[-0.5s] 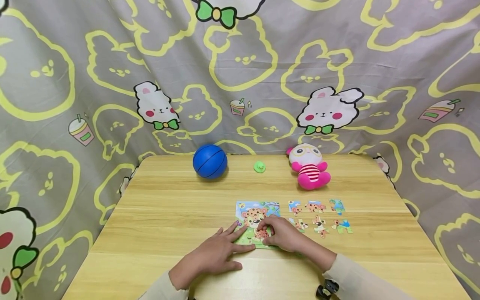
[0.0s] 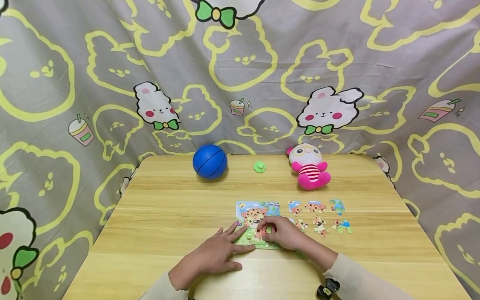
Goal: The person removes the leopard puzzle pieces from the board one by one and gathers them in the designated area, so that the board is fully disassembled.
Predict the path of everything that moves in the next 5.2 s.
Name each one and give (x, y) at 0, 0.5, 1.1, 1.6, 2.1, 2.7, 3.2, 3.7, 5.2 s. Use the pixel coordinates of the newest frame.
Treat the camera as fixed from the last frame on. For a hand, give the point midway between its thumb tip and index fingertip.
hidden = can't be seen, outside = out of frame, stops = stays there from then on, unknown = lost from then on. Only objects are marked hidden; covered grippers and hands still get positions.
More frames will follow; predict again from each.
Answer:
leopard body puzzle piece: (259, 237) (259, 236) (259, 236) (261, 236) (270, 235) (289, 238) (310, 243) (324, 248) (326, 248)
right hand: (259, 236) (259, 234) (259, 233) (261, 231) (271, 230) (291, 234) (311, 238) (326, 242) (328, 243)

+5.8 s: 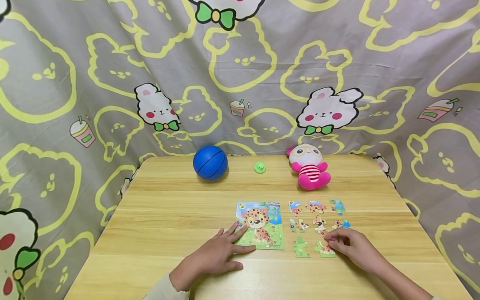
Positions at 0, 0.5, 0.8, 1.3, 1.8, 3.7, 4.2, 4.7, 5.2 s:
green grass corner puzzle piece: (276, 240) (276, 240) (276, 240) (276, 240) (276, 240) (274, 238) (274, 237) (277, 236) (290, 238)
right hand: (328, 243) (321, 240) (310, 238) (293, 236) (278, 237) (271, 234) (271, 231) (276, 230) (289, 232)

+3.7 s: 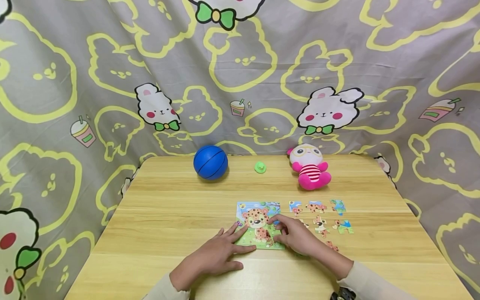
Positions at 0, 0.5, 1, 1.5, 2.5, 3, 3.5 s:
green grass corner puzzle piece: (274, 238) (274, 237) (277, 236) (290, 238) (329, 243) (347, 247) (349, 249)
right hand: (271, 234) (271, 231) (276, 230) (289, 232) (327, 235) (344, 239) (347, 243)

